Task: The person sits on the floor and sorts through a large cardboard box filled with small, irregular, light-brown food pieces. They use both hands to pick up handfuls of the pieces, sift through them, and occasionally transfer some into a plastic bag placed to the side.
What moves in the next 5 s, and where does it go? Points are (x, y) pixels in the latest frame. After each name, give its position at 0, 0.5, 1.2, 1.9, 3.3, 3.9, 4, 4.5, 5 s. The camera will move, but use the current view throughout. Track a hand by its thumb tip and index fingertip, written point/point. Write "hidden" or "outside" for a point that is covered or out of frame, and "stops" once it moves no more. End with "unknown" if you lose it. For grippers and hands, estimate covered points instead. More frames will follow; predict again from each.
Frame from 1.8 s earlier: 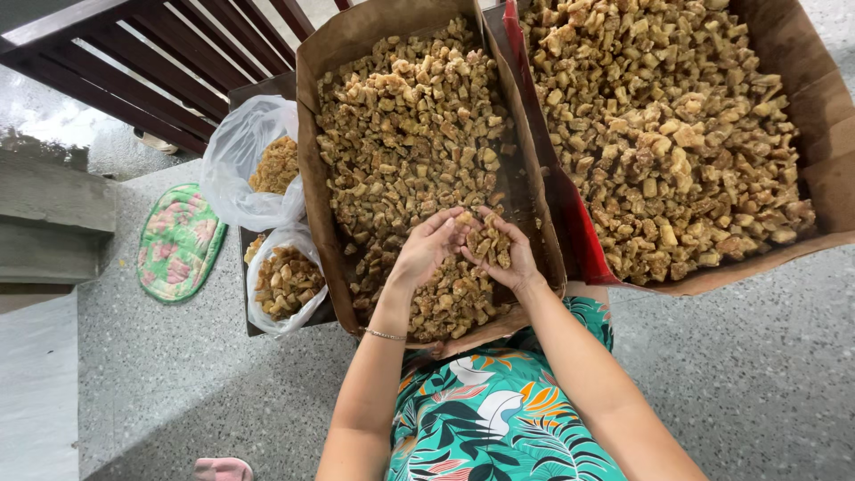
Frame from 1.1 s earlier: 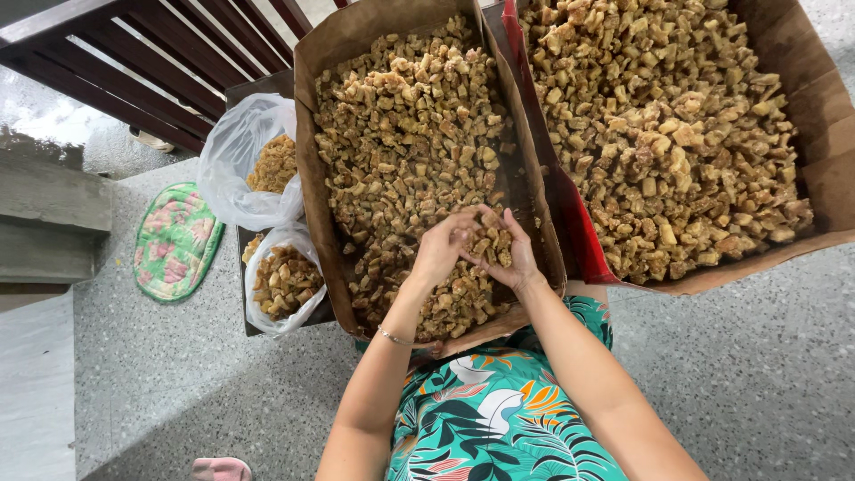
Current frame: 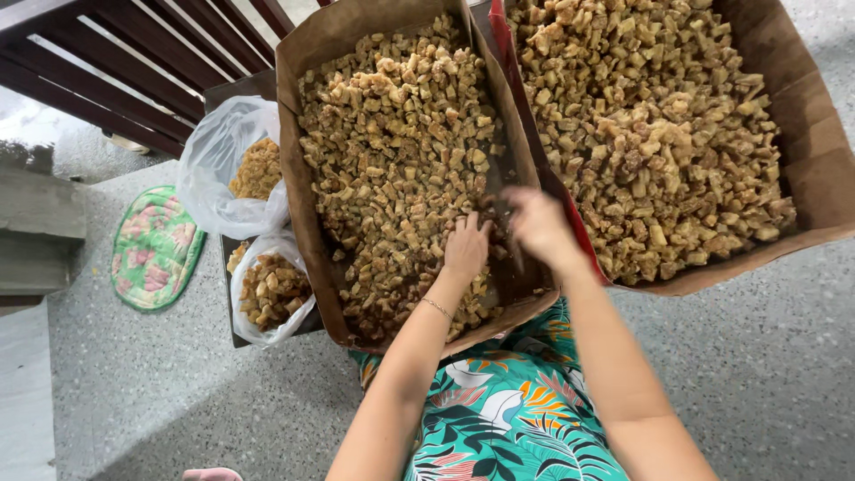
handful of light-brown food pieces: hidden hidden (404, 248) (467, 244) (498, 232) (483, 237) (479, 240) (479, 236) (498, 224)
left hand: (483, 235)/(488, 221) (463, 234)/(473, 217) (400, 244)/(399, 233) (457, 251)/(464, 222) (433, 244)/(424, 215) (429, 234)/(430, 223) (458, 222)/(460, 216) (469, 221)/(470, 198) (407, 220)/(409, 206)
right hand: (520, 217)/(504, 193) (497, 237)/(496, 228) (472, 215)/(474, 198) (495, 207)/(454, 212) (511, 208)/(495, 203) (496, 211)/(469, 202) (494, 212)/(466, 204) (491, 215)/(464, 212) (513, 204)/(500, 194)

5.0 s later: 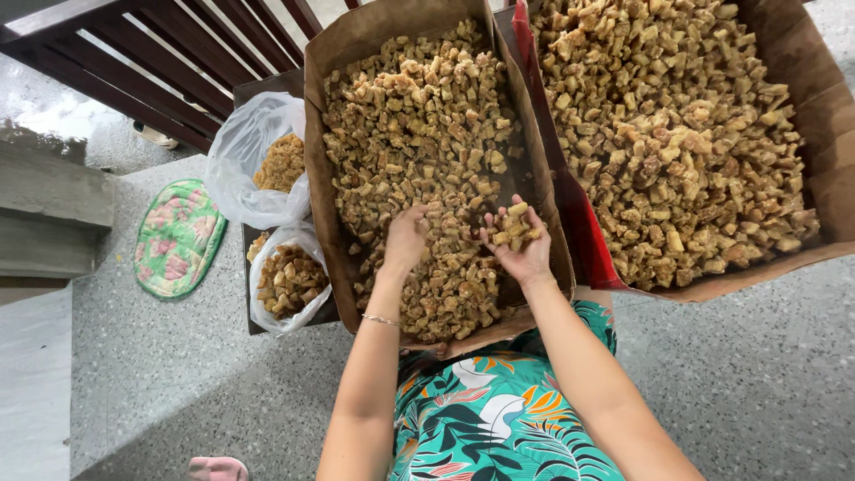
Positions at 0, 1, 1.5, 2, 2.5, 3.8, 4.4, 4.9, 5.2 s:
handful of light-brown food pieces: (514, 228) (504, 228) (507, 234) (502, 235) (500, 236) (508, 231) (641, 139) hidden hidden
left hand: (423, 221)/(426, 207) (427, 242)/(428, 233) (493, 248)/(507, 215) (484, 212)/(500, 206) (477, 221)/(485, 216) (477, 237)/(487, 209) (444, 260)/(424, 234) (440, 261)/(425, 238) (441, 255)/(432, 242)
right hand: (530, 209)/(518, 198) (524, 212)/(503, 200) (519, 216)/(495, 203) (520, 215)/(492, 209) (517, 216)/(493, 204) (525, 212)/(508, 201) (682, 108)/(642, 120) (617, 127)/(610, 134) (519, 205)/(514, 201)

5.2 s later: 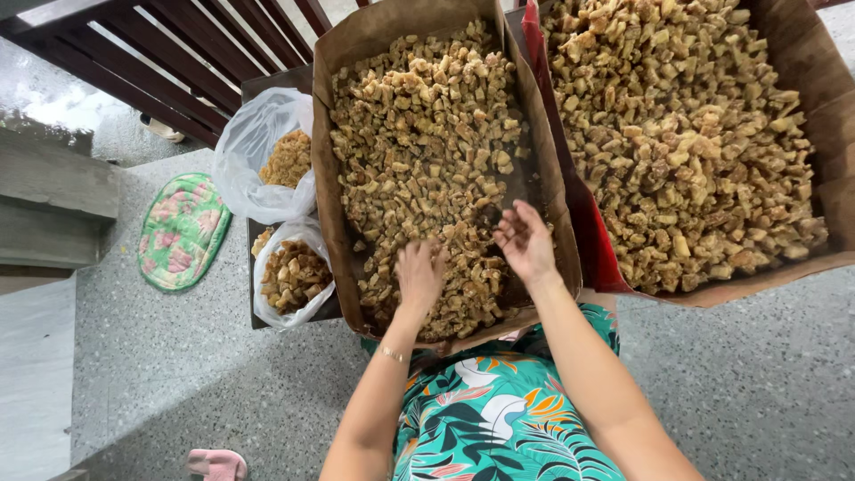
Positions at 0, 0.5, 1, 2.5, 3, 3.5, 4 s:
left hand: (445, 256)/(436, 243) (451, 266)/(437, 248) (443, 258)/(452, 246) (471, 221)/(478, 215) (483, 222)/(494, 210) (443, 271)/(433, 250) (463, 251)/(469, 233)
right hand: (524, 208)/(519, 203) (525, 218)/(518, 215) (518, 217)/(508, 214) (521, 215)/(490, 207) (521, 216)/(492, 211) (532, 214)/(510, 207) (514, 219)/(485, 210)

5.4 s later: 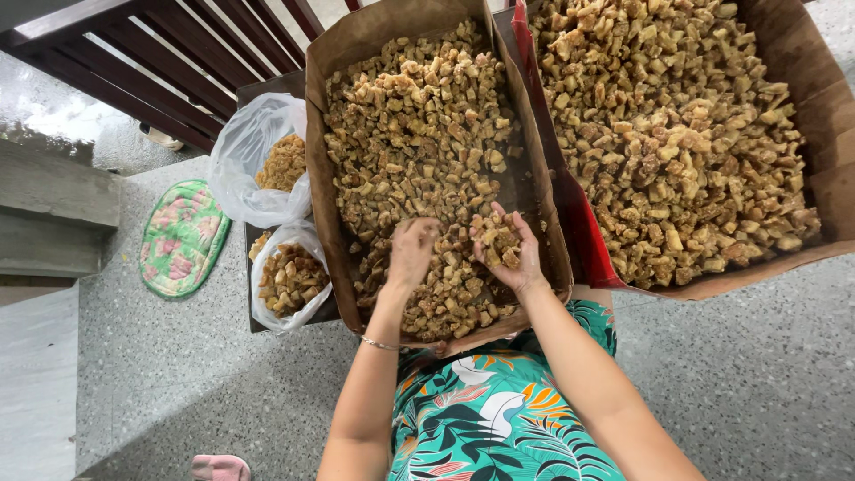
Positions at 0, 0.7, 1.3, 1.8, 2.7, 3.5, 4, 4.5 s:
handful of light-brown food pieces: (500, 240) (681, 143) hidden hidden hidden hidden hidden hidden
handful of light-brown food pieces: hidden hidden hidden (488, 249) (507, 242) (497, 242) (489, 240) (491, 240)
left hand: (433, 234)/(439, 224) (407, 240)/(386, 217) (417, 246)/(411, 223) (471, 231)/(480, 222) (468, 296)/(454, 254) (439, 239)/(445, 228) (451, 218)/(461, 211) (461, 212)/(466, 199)
right hand: (516, 213)/(496, 203) (704, 94)/(709, 81) (490, 218)/(480, 214) (502, 215)/(468, 225) (524, 215)/(508, 214) (523, 213)/(492, 209) (517, 213)/(484, 208) (513, 217)/(486, 208)

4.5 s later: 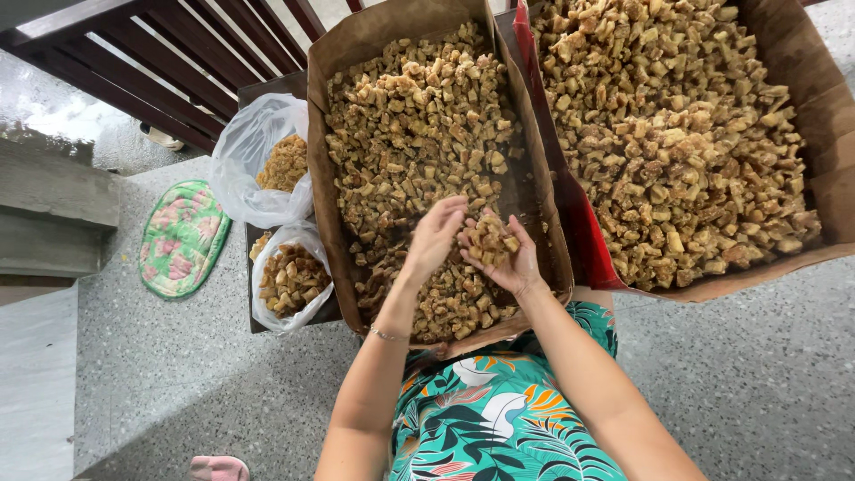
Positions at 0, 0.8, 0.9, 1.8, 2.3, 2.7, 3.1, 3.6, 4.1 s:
handful of light-brown food pieces: (490, 240) (678, 140) hidden hidden hidden hidden hidden hidden hidden
left hand: (460, 212)/(466, 199) (414, 341)/(382, 272) (417, 336)/(385, 269) (378, 279)/(364, 258) (376, 249)/(374, 249) (393, 226)/(388, 228) (403, 242)/(388, 237) (358, 279)/(354, 273) (378, 275)/(375, 276)
right hand: (513, 218)/(485, 208) (710, 82)/(697, 112) (634, 127)/(651, 122) (492, 311)/(495, 265) (488, 300)/(493, 265) (488, 298)/(494, 267) stops

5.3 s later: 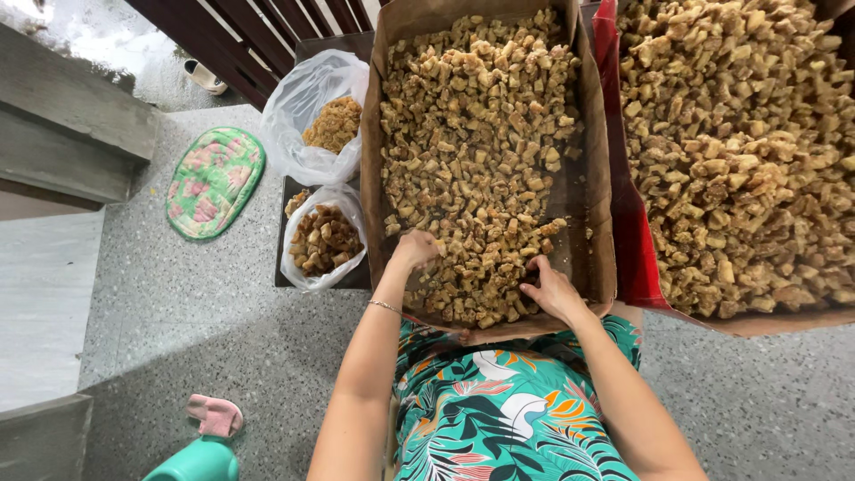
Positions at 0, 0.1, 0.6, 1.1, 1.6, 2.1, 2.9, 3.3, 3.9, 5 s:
small light-brown food scraps: (437, 247) (438, 248) (393, 229) (287, 196) (297, 201) stops
left hand: (440, 248)/(438, 253) (441, 249)/(437, 257) (392, 231)/(395, 231) (282, 194)/(285, 196) (291, 204)/(286, 190) (461, 261)/(456, 224) (483, 199)/(503, 205) (539, 234)/(555, 222) (523, 250)/(520, 225) (518, 232)/(520, 223)
right hand: (523, 286)/(535, 266) (523, 286)/(535, 266) (522, 286)/(533, 265) (527, 290)/(538, 270) (529, 291)/(541, 274) (527, 279)/(539, 258) (565, 215)/(547, 225) (571, 216)/(536, 216) (556, 222)/(530, 214) (563, 222)/(540, 215)

